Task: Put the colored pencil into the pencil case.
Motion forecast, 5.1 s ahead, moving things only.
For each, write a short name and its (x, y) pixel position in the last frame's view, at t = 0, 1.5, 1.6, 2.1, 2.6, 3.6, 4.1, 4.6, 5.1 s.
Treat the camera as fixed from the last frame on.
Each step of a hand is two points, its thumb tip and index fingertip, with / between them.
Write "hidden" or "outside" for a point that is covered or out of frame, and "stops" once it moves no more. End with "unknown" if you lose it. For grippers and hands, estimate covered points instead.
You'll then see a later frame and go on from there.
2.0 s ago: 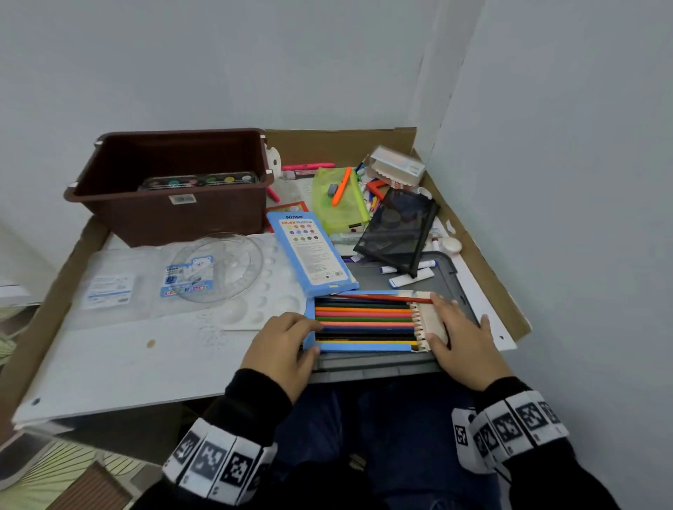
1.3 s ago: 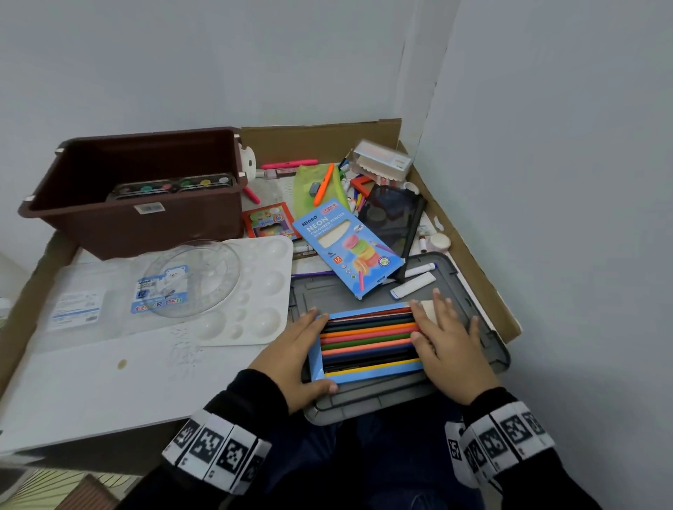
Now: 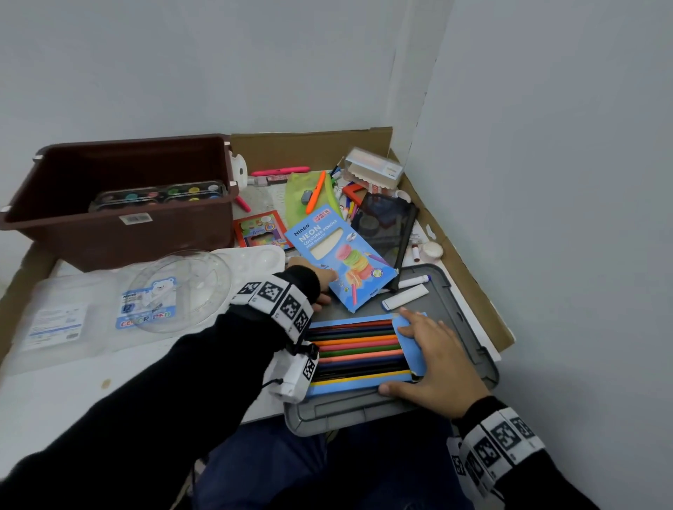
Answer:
blue tray of colored pencils: (360, 351) (351, 347) (351, 347) (350, 345) (349, 344) (351, 348) (349, 357) (349, 355) (336, 359)
blue neon pencil box: (341, 257) (250, 313) (245, 315) (218, 345) (215, 349) (230, 344) (239, 353) stops
left hand: (335, 274)/(327, 275) (268, 350)/(275, 276) (262, 347)/(273, 278) (219, 378)/(263, 311) (255, 385)/(265, 307) (269, 374)/(271, 298) (276, 390)/(279, 307) stops
right hand: (378, 390)/(391, 326) (366, 387)/(375, 309) (365, 385)/(376, 311) (367, 377)/(377, 313) (364, 379)/(375, 311) (364, 387)/(372, 315) (369, 392)/(380, 342) (398, 402)/(386, 346) (375, 408)/(365, 353)

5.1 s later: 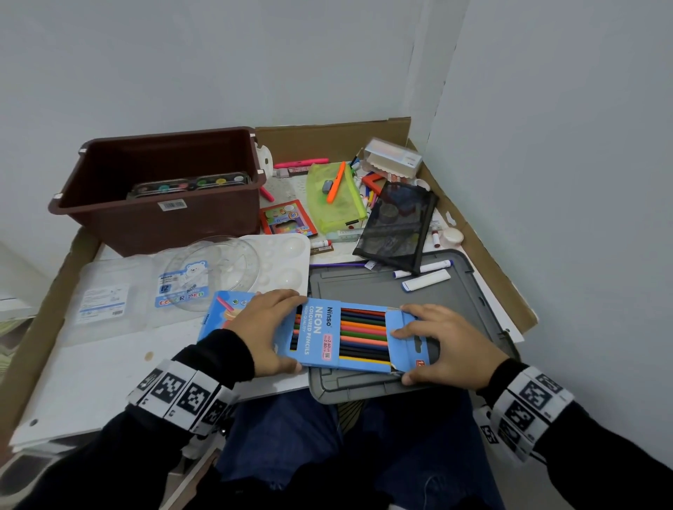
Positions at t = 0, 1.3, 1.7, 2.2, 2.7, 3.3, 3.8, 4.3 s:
blue neon pencil box: (272, 328) (276, 331) (280, 331) (281, 330) (282, 330) (244, 265) (122, 124) (162, 151)
left hand: (307, 363)/(308, 291) (314, 361)/(314, 292) (317, 361)/(315, 293) (317, 362)/(316, 292) (317, 362)/(315, 293) (274, 308)/(270, 243) (157, 158)/(146, 112) (183, 177)/(185, 138)
right hand: (400, 381)/(389, 331) (347, 376)/(341, 325) (360, 366)/(357, 297) (356, 371)/(356, 295) (343, 367)/(345, 294) (323, 245)/(314, 214) (247, 145)/(250, 133) (248, 152)/(252, 136)

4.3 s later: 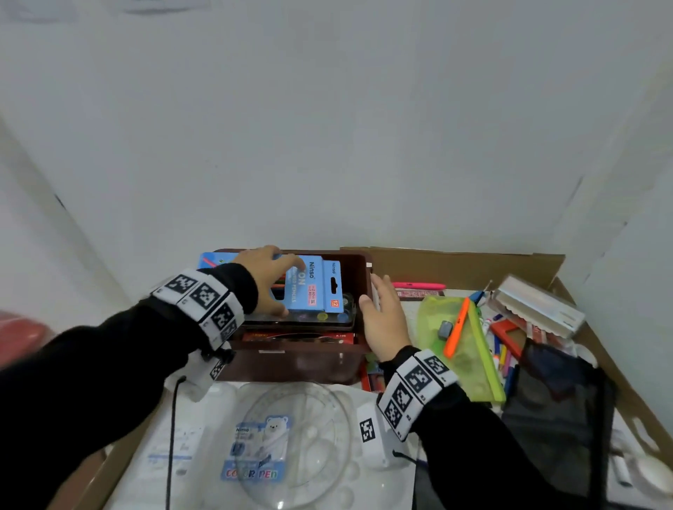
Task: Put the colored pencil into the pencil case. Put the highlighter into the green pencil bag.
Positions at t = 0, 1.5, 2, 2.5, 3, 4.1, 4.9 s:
blue neon pencil box: (276, 282) (306, 311) (295, 309) stops
red cardboard pencil box: (508, 335) (508, 335) (508, 335) (503, 331) (492, 309) outside outside
left hand: (289, 313)/(301, 266) (325, 307)/(338, 284) (388, 337)/(387, 298) (386, 336)/(387, 309) (384, 336)/(384, 314) (389, 363)/(388, 324) outside
right hand: (362, 292)/(369, 270) (362, 294)/(368, 271) (404, 311)/(385, 290) (507, 330)/(513, 332) (490, 312)/(499, 320) outside outside

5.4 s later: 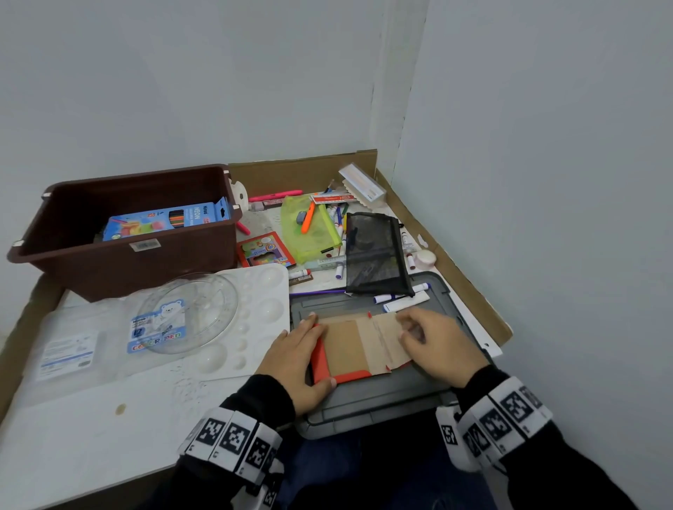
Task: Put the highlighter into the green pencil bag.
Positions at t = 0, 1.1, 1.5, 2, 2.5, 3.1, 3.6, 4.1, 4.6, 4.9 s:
black mesh pouch: (376, 253) (382, 211) (309, 263) (268, 334) (280, 376) stops
white paint palette: (240, 321) (244, 314) (231, 284) (230, 298) (237, 318) (254, 327) stops
clear round dish: (186, 312) (186, 312) (169, 312) (165, 317) (158, 320) stops
orange colored pencil: hidden hidden hidden hidden (395, 237) (395, 237) (405, 229) (415, 220) (414, 248) (430, 260)
left hand: (338, 373)/(325, 312) (287, 361)/(288, 317) (233, 319)/(235, 287) (257, 341)/(260, 308) (261, 349)/(276, 333) (359, 231)/(370, 234) (387, 245)/(388, 246) (379, 254)/(387, 251) (382, 246)/(393, 248) (380, 254)/(393, 251)
right hand: (401, 330)/(393, 315) (402, 234)/(390, 224) (336, 297)/(320, 277) (276, 380)/(257, 369) (386, 277)/(378, 279) (410, 237)/(410, 244) (399, 251)/(410, 250) (411, 236)/(420, 244) (426, 255)/(422, 256) (438, 268)/(435, 267)

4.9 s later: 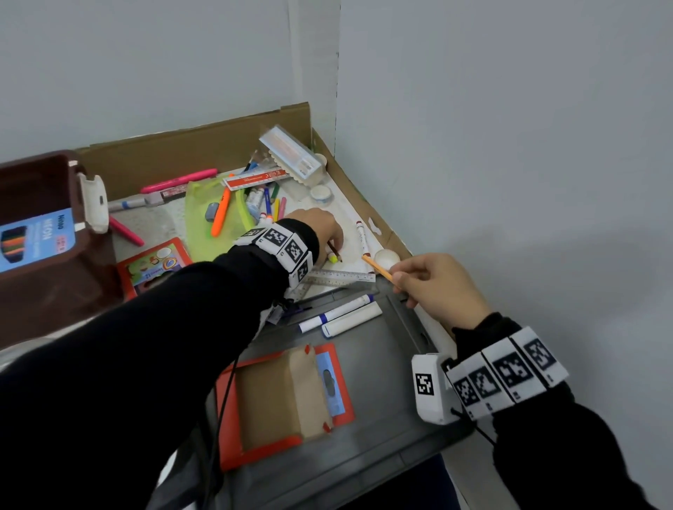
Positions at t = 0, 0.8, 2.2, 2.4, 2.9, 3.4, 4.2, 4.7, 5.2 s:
red cardboard pencil box: (282, 403) (282, 403) (297, 395) (294, 395) (293, 393) (292, 392) (280, 398) stops
orange colored pencil: (380, 269) (360, 300) (306, 433) stops
brown colored pencil: (334, 251) (341, 204) (287, 405) (291, 422) (291, 427) (292, 429) (284, 434) stops
black colored pencil: (282, 237) (282, 237) (282, 237) (282, 237) (282, 237) (282, 237) (282, 237) (282, 237) (299, 234)
left hand: (320, 254)/(338, 245) (335, 207)/(345, 195) (263, 434)/(285, 406) (259, 434)/(280, 424) (271, 456)/(274, 440) (269, 456)/(265, 454) (263, 233)/(277, 225) (286, 243)/(271, 229) (277, 236)/(273, 230)
right hand: (393, 272)/(388, 275) (377, 307)/(374, 313) (323, 436)/(317, 406) (335, 440)/(320, 404) (334, 446)/(318, 434) (332, 443)/(326, 434) (298, 218)/(281, 220) (304, 214)/(286, 218) (313, 219)/(304, 222)

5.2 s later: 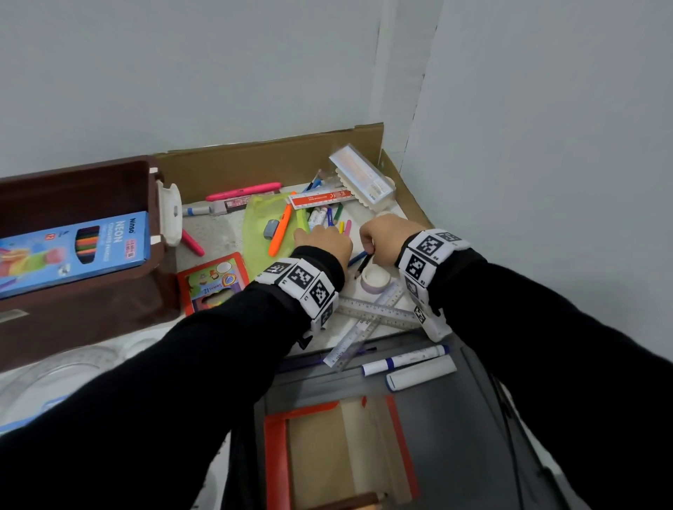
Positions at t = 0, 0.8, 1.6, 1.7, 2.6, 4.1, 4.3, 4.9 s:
black colored pencil: (364, 264) (386, 235) outside outside (333, 501) (333, 501) hidden hidden
blue colored pencil: (356, 258) (319, 201) (294, 417) (293, 433) (343, 460) (331, 489) hidden hidden
pink colored pencil: (347, 228) (347, 228) (347, 228) (347, 228) (347, 228) (347, 228) (347, 245) (379, 216)
left hand: (340, 263)/(336, 255) (324, 209)/(330, 208) (280, 445)/(306, 421) (276, 461)/(311, 447) (305, 480)/(348, 452) (307, 235)/(331, 241) (308, 223)/(328, 225) (343, 239)/(333, 238)
right hand: (379, 248)/(370, 250) (397, 243)/(380, 229) outside/(332, 497) (340, 509)/(327, 485) outside/(374, 477) (363, 224)/(345, 225) (355, 232)/(344, 236) (382, 216)/(384, 218)

